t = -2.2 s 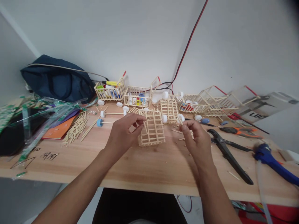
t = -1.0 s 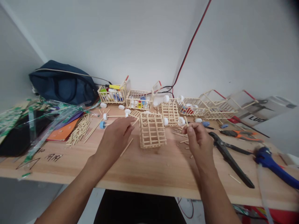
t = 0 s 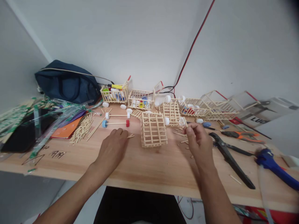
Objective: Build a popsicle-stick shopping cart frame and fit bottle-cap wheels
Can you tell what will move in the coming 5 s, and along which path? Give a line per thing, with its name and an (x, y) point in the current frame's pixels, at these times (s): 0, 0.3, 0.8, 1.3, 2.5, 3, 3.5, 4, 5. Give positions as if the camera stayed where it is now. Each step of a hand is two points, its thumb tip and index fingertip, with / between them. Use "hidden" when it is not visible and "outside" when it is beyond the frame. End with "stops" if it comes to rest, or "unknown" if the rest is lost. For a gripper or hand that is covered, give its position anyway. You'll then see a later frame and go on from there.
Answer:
pair of short wooden sticks: (130, 136) (130, 135) (128, 131) (127, 131) hidden hidden hidden hidden hidden
short wooden stick: (186, 122) (189, 121) (197, 120) (200, 120) (203, 120) (200, 120) (197, 119) (185, 126) (171, 144)
left hand: (123, 140)/(125, 142) (123, 138)/(124, 141) (125, 136)/(127, 134) (124, 135)/(126, 134) (124, 136)/(125, 134) (123, 135)/(123, 138) (124, 134)/(124, 136) (122, 136)/(126, 136) (128, 134)/(127, 136)
right hand: (188, 128)/(185, 132) (192, 128)/(188, 131) (199, 127)/(194, 131) (203, 127)/(196, 131) (208, 124)/(199, 130) (205, 124)/(197, 131) (203, 124)/(195, 130) (189, 128)/(186, 136) (177, 146)/(177, 151)

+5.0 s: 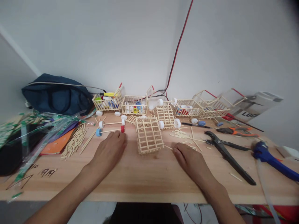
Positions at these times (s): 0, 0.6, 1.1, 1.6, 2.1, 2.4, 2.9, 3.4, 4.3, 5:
pair of short wooden sticks: hidden (123, 137) (129, 133) (139, 127) (144, 123) (143, 124) (148, 132) (148, 136) (145, 130) (144, 129)
short wooden stick: (169, 147) (172, 145) (180, 137) (163, 130) (150, 122) (147, 122) (152, 131) (152, 135) (151, 126) (148, 124)
left hand: (124, 142)/(123, 144) (122, 141)/(120, 143) (122, 139)/(122, 140) (139, 129)/(142, 127) (146, 125)/(145, 126) (142, 126)/(143, 128) (145, 133)/(148, 134) (148, 137)/(149, 138) (143, 129)/(142, 134) (141, 127)/(143, 127)
right hand: (174, 149)/(175, 155) (179, 148)/(180, 153) (186, 139)/(188, 142) (167, 130)/(171, 134) (157, 122)/(157, 125) (152, 121)/(152, 124) (155, 132)/(154, 134) (155, 134)/(155, 137) (157, 119)/(159, 124) (151, 120)/(155, 123)

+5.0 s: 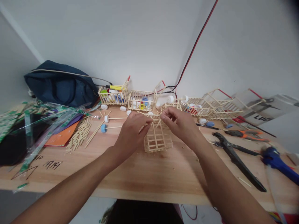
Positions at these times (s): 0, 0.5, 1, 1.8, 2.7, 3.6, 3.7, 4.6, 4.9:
short wooden stick: (158, 122) (156, 117) (158, 118) (168, 142) (171, 129) (162, 128) (161, 128) (163, 133) (165, 140)
left hand: (151, 125)/(153, 124) (149, 126)/(153, 123) (148, 126)/(153, 125) (152, 128)/(156, 127) (152, 128)/(157, 127) (153, 129)/(157, 129) (151, 128)/(157, 125) stops
right hand: (162, 117)/(165, 121) (159, 117)/(163, 122) (160, 116)/(165, 121) (177, 148)/(167, 139) (181, 132)/(174, 131) (162, 121)/(160, 120) (162, 120)/(160, 120) (168, 132)/(163, 128) (169, 140)/(165, 137)

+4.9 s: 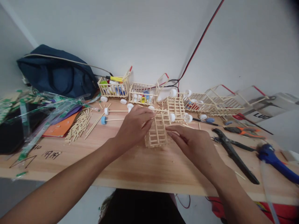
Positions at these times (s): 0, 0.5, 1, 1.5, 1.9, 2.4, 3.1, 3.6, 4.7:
left hand: (152, 119)/(157, 117) (152, 121)/(158, 116) (152, 120)/(158, 115) (152, 119)/(157, 116) (152, 120)/(158, 118) (151, 118)/(156, 113) (127, 139)/(122, 140) (122, 134)/(120, 137) (121, 133)/(119, 135)
right hand: (170, 133)/(166, 130) (170, 133)/(169, 130) (187, 136)/(180, 137) (186, 140)/(180, 141) (179, 142)/(178, 146) (180, 141)/(177, 146) (186, 140)/(178, 142) (186, 140)/(182, 139) (187, 140)/(184, 141)

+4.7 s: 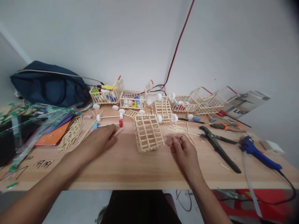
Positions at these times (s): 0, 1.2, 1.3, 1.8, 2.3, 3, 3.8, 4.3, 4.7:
wooden stick cart with white wheels and red handle: (133, 100) (133, 100) (133, 100) (133, 100) (130, 100) (132, 92) (141, 85) (138, 87) (133, 93)
pair of short wooden sticks: (118, 132) (129, 120) (129, 118) (117, 106) (110, 109) (110, 110) hidden hidden hidden
left hand: (113, 137)/(111, 140) (132, 113)/(131, 109) (131, 112)/(130, 107) (115, 103)/(114, 100) (109, 105)/(107, 103) (107, 107)/(108, 103) (120, 115)/(126, 110) (122, 118)/(128, 113) (125, 122)/(131, 120)
right hand: (174, 138)/(172, 140) (182, 130)/(178, 133) (182, 128)/(179, 129) (166, 103)/(162, 103) (140, 101)/(141, 99) (144, 85)/(144, 87) (149, 78)/(153, 82) (148, 77)/(151, 82) (144, 84)/(146, 86)

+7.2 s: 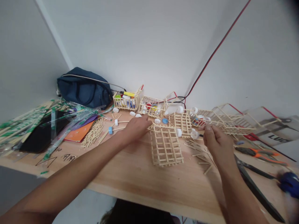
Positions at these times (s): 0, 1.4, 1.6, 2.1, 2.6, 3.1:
wooden stick cart frame without wheels: (166, 146) (173, 155) (172, 155) (172, 155) (170, 155) (167, 152)
small slatted wooden panel: (151, 127) (151, 128) (152, 127) (157, 97) (156, 100) (158, 101)
left hand: (145, 128)/(147, 128) (145, 132)/(148, 127) (147, 131)/(151, 124) (152, 104)/(154, 95) (154, 104)/(151, 101) (156, 100)/(154, 99)
right hand: (206, 128)/(198, 131) (186, 146)/(185, 153) (185, 146)/(186, 153) (184, 146)/(186, 154) (184, 147)/(185, 154) (181, 145)/(178, 151)

